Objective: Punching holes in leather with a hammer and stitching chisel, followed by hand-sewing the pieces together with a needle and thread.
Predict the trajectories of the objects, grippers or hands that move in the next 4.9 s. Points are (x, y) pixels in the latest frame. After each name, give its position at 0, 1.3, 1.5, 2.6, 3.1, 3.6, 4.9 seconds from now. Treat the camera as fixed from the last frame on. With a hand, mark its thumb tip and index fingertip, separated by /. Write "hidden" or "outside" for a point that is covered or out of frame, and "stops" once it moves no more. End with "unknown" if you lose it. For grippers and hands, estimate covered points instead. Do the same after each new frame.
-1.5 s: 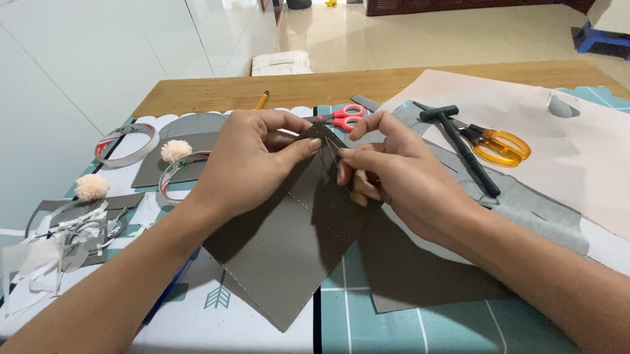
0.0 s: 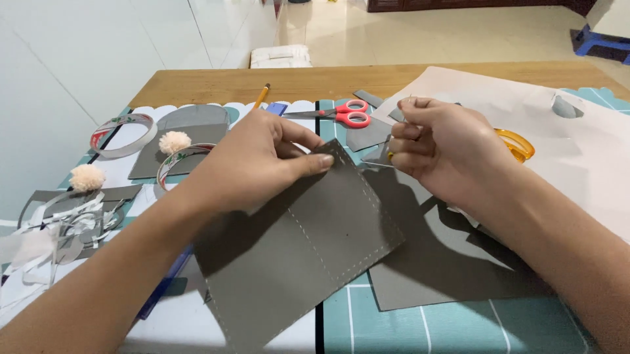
stitched dark grey leather piece: (298, 246) (289, 231) (289, 232) (290, 237) (298, 214) (312, 204) (303, 204)
sewing needle with white thread: (411, 101) (341, 150) (341, 150) (342, 155) (361, 136) hidden (336, 155)
left hand: (330, 161)/(329, 168) (319, 142)/(312, 153) (319, 142)/(312, 152) (331, 161)/(340, 152) (327, 149)/(293, 119) (361, 123)/(349, 189) (326, 156)/(322, 160)
right hand: (401, 108)/(417, 118) (345, 153)/(361, 178) (343, 153)/(361, 180) (344, 153)/(352, 177) (359, 136)/(371, 152) (363, 128)/(358, 145) (341, 159)/(344, 180)

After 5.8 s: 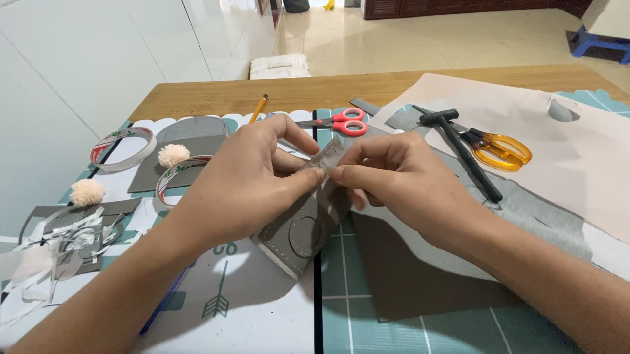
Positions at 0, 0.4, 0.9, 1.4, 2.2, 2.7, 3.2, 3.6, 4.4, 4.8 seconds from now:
stitched dark grey leather piece: (305, 216) (303, 214) (310, 239) (309, 249) (303, 258) (287, 233) (289, 237) (289, 235) (293, 238) (302, 244)
sewing needle with white thread: (328, 171) (328, 159) (338, 146) (329, 162) (332, 158) (333, 156) (330, 155) (332, 152) (336, 151) (338, 153)
left hand: (323, 167)/(314, 161) (312, 145)/(330, 137) (328, 160)/(322, 169) (324, 167)/(308, 193) (309, 174)/(262, 174) (306, 147)/(262, 171) (317, 142)/(295, 177) (318, 143)/(323, 148) (322, 146)/(322, 148) (323, 152)/(333, 148)
right hand: (330, 172)/(339, 195) (336, 157)/(327, 173) (345, 147)/(339, 156) (341, 166)/(325, 171) (345, 153)/(341, 158) (339, 161)/(338, 156) (338, 160)/(341, 174) (337, 156)/(345, 175) (343, 154)/(350, 177) (342, 152)/(352, 173)

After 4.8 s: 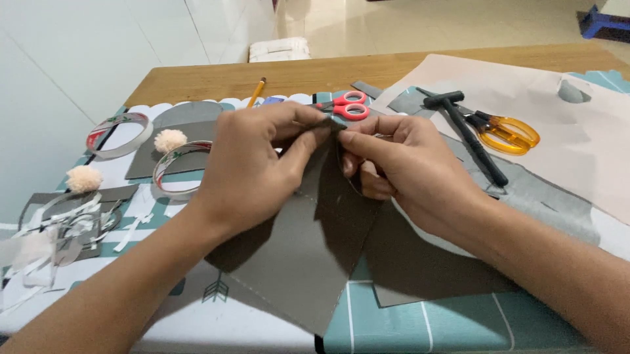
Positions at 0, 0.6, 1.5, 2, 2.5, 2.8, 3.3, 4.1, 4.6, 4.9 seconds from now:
stitched dark grey leather piece: (299, 228) (300, 222) (305, 231) (299, 216) (295, 222) (291, 224) (286, 227) (286, 229) (290, 248) (286, 225)
sewing needle with white thread: (337, 135) (344, 142) (381, 97) (372, 112) (355, 131) (334, 132) (327, 144) (329, 147) (343, 159) (333, 143)
left hand: (321, 133)/(331, 130) (323, 131)/(336, 127) (329, 141)/(330, 157) (313, 120)/(324, 122) (315, 126)/(320, 134) (312, 130)/(311, 140) (310, 132)/(309, 130) (312, 134)/(312, 134) (319, 157)/(341, 156) (312, 133)/(318, 127)
right hand: (340, 134)/(351, 156) (340, 112)/(331, 143) (391, 80)/(385, 100) (370, 119)/(371, 115) (361, 126)/(364, 125) (339, 128)/(346, 138) (335, 150)/(352, 154) (338, 149)/(354, 157) (346, 159)/(367, 176) (343, 148)/(345, 156)

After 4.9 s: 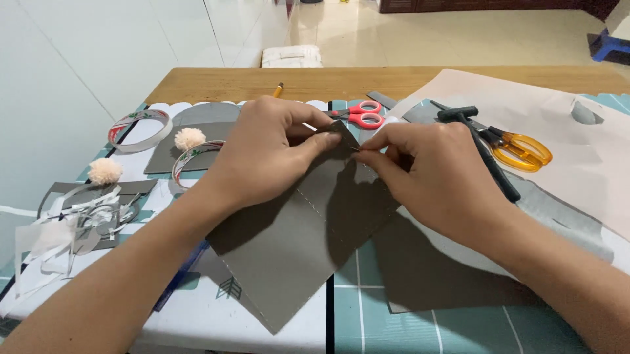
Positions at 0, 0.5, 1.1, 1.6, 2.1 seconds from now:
stitched dark grey leather piece: (304, 226) (310, 209) (300, 203) (288, 210) (289, 212)
sewing needle with white thread: (353, 149) (374, 126) (358, 142) (345, 156) (341, 163)
left hand: (335, 138)/(340, 134) (334, 124)/(340, 128) (355, 128)/(287, 165) (320, 167)/(291, 181) (320, 171)/(303, 194)
right hand: (363, 155)/(365, 162) (379, 126)/(384, 141) (364, 134)/(372, 148) (348, 156)/(363, 173) (344, 163)/(363, 186)

